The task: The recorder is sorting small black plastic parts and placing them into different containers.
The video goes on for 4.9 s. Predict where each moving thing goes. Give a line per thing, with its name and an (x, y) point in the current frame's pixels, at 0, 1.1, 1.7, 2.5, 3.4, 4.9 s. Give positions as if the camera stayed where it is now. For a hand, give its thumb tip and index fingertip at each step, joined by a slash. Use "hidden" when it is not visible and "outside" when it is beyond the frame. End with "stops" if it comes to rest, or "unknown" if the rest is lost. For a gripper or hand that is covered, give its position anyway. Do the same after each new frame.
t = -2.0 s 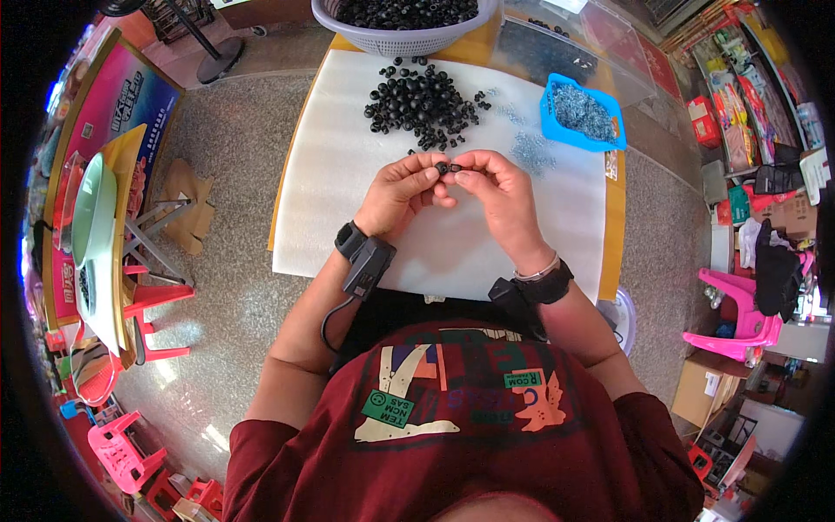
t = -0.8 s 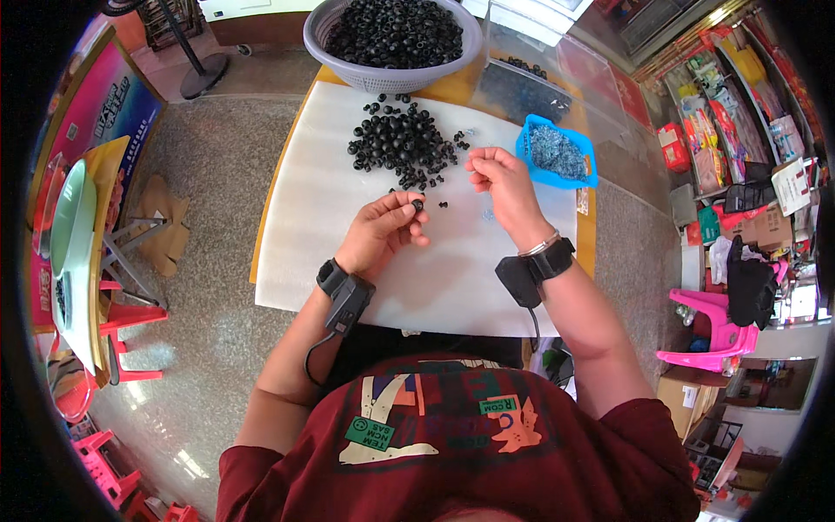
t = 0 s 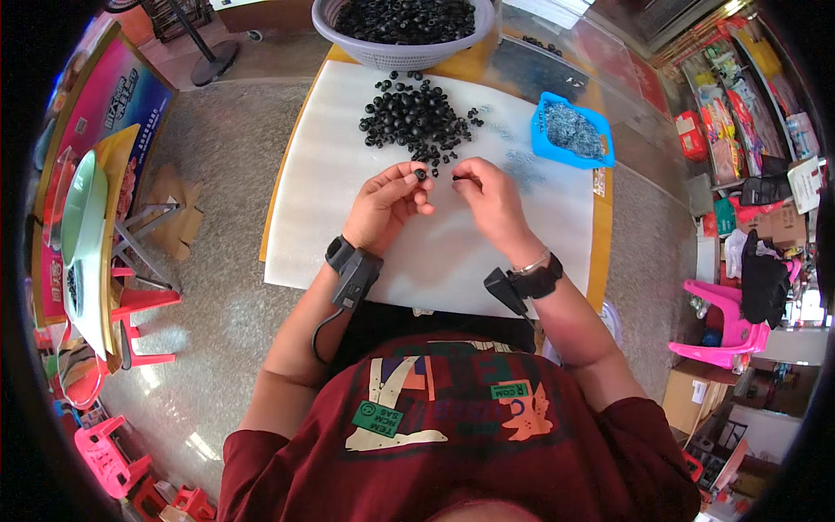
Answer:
left hand: (411, 176)/(425, 169) (420, 181)/(435, 174) (426, 184)/(437, 175) (430, 191)/(446, 198) (431, 189)/(444, 192) (414, 177)/(430, 186)
right hand: (459, 184)/(459, 175) (448, 187)/(443, 178) (446, 187)/(450, 182) (441, 206)/(449, 199) (442, 198)/(442, 180) (425, 183)/(418, 173)

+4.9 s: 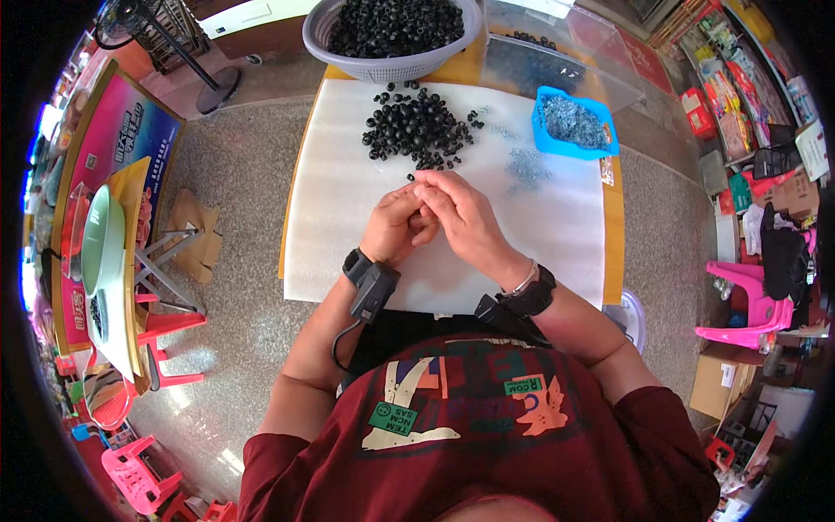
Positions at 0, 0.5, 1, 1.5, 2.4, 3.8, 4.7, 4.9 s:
round black plastic shell: hidden (439, 197) (553, 23) hidden hidden hidden hidden hidden
round black plastic shell: hidden hidden hidden hidden (432, 185) (439, 192) (448, 203) (397, 173)
left hand: (419, 186)/(436, 193) (427, 186)/(448, 199) (424, 182)/(445, 186) (428, 186)/(446, 187) (420, 183)/(436, 180) (430, 191)/(443, 186) (434, 198)/(446, 190) (390, 179)/(403, 166)
right hand: (430, 191)/(423, 181) (449, 198)/(444, 184) (554, 34)/(552, 27) (455, 135)/(457, 133) (458, 184)/(451, 176) (480, 140)/(479, 139) (461, 190)/(466, 189) (467, 182)/(470, 179)

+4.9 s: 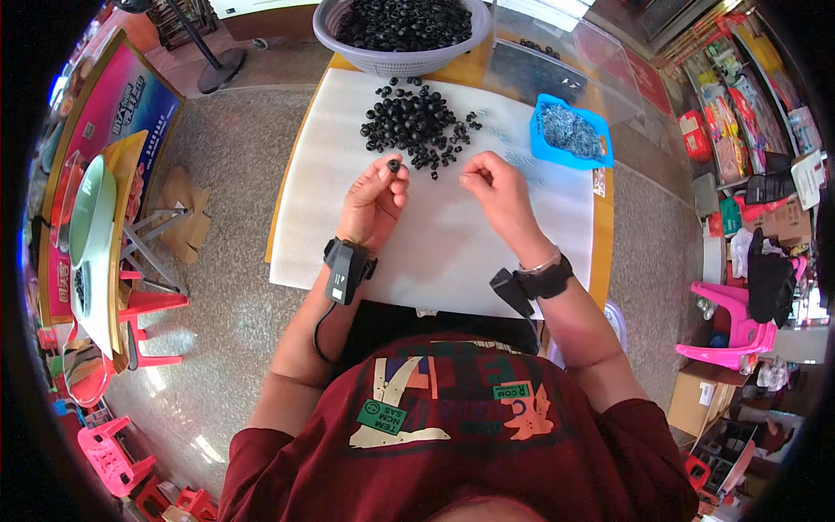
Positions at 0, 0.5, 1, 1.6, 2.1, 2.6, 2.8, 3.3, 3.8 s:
round black plastic shell: (394, 166) (410, 169) (426, 180) (433, 186) hidden hidden hidden (558, 37) hidden
left hand: (386, 170)/(400, 159) (400, 173)/(413, 162) (415, 181)/(428, 174) (425, 188)/(436, 181) (431, 189)/(445, 192) (425, 182)/(439, 187) (434, 192)/(447, 192) (429, 187)/(443, 182) (427, 185)/(443, 181)
right hand: (462, 180)/(465, 178) (444, 182)/(440, 176) (444, 180)/(439, 173) (442, 191)/(447, 184) (445, 203)/(450, 196) (445, 198)/(447, 189) (447, 203)/(444, 189) (556, 46)/(561, 40) (427, 134)/(416, 117)

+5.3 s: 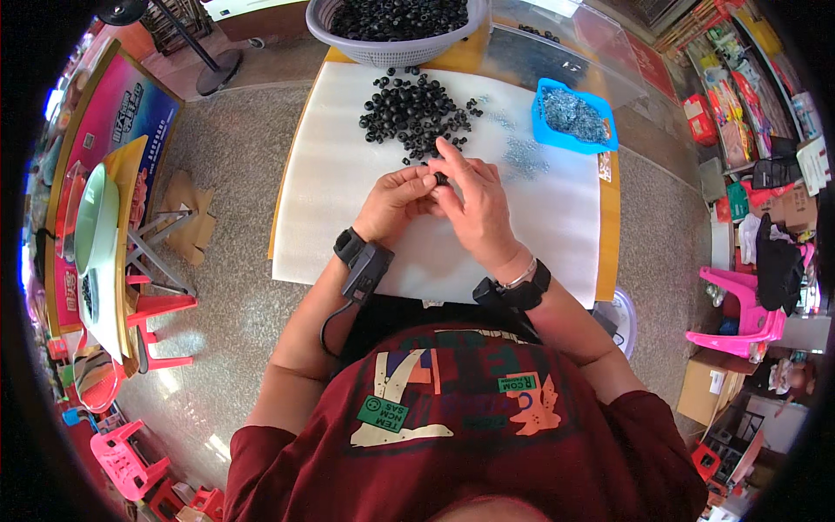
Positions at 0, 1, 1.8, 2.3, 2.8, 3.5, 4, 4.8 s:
round black plastic shell: (441, 179) (426, 169) (428, 172) (427, 171) (427, 173) (430, 173) (436, 177) (430, 171)
right hand: (447, 187)/(439, 147) (473, 195)/(476, 190) (540, 203)/(538, 197) (536, 194)/(534, 189) (545, 199)/(546, 196) (526, 196)/(529, 193) (447, 182)/(455, 180) (463, 199)/(458, 191)

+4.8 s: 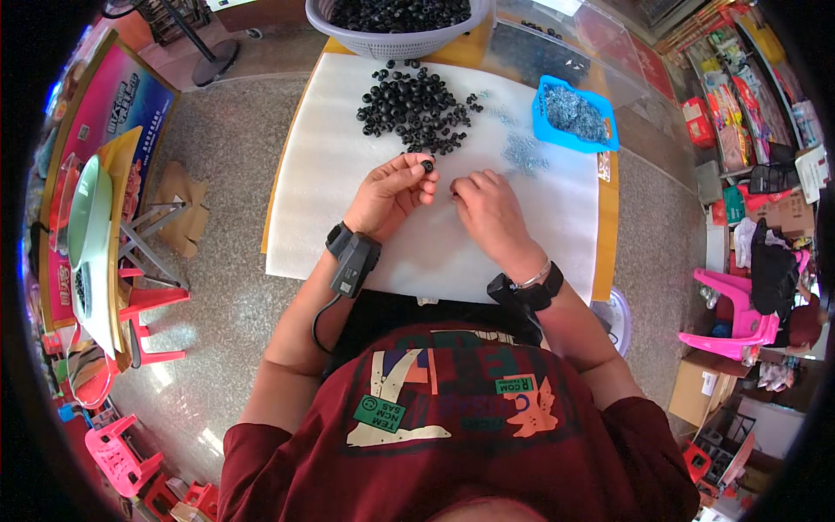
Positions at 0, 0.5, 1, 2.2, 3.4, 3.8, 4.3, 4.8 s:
small black plastic plug: (454, 193) (439, 166) hidden hidden hidden hidden hidden hidden
left hand: (417, 166)/(430, 161) (421, 171)/(435, 164) (426, 172)/(438, 165) (432, 174)/(445, 178) (421, 165)/(438, 161) (419, 167)/(437, 165) (416, 164)/(436, 160) (328, 158)/(352, 150)
right hand: (461, 196)/(456, 188) (445, 171)/(442, 165) (448, 176)/(449, 167) (447, 192)/(440, 173) (405, 119)/(395, 99) (436, 141)/(415, 128) (470, 153)/(460, 142) (468, 159)/(463, 150)

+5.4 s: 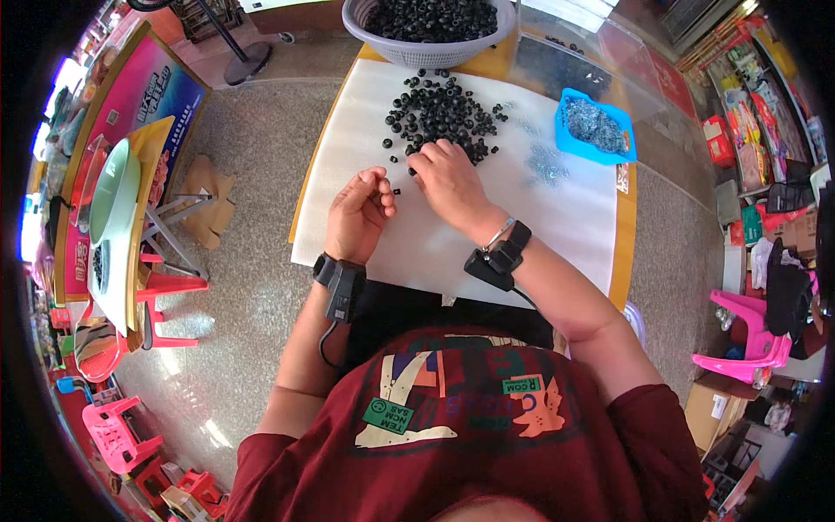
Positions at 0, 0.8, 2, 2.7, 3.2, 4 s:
round black plastic shell: (412, 171) (462, 190) (446, 185) stops
left hand: (367, 173)/(383, 172) (450, 191)/(455, 189) (437, 184)/(445, 181) (438, 184)/(446, 182) (444, 189)/(452, 185) (438, 183)/(449, 180)
right hand: (423, 176)/(414, 166) (470, 192)/(477, 192) (515, 194)/(516, 185) (540, 216)/(542, 207) (514, 204)/(511, 199) (498, 186)/(499, 180)

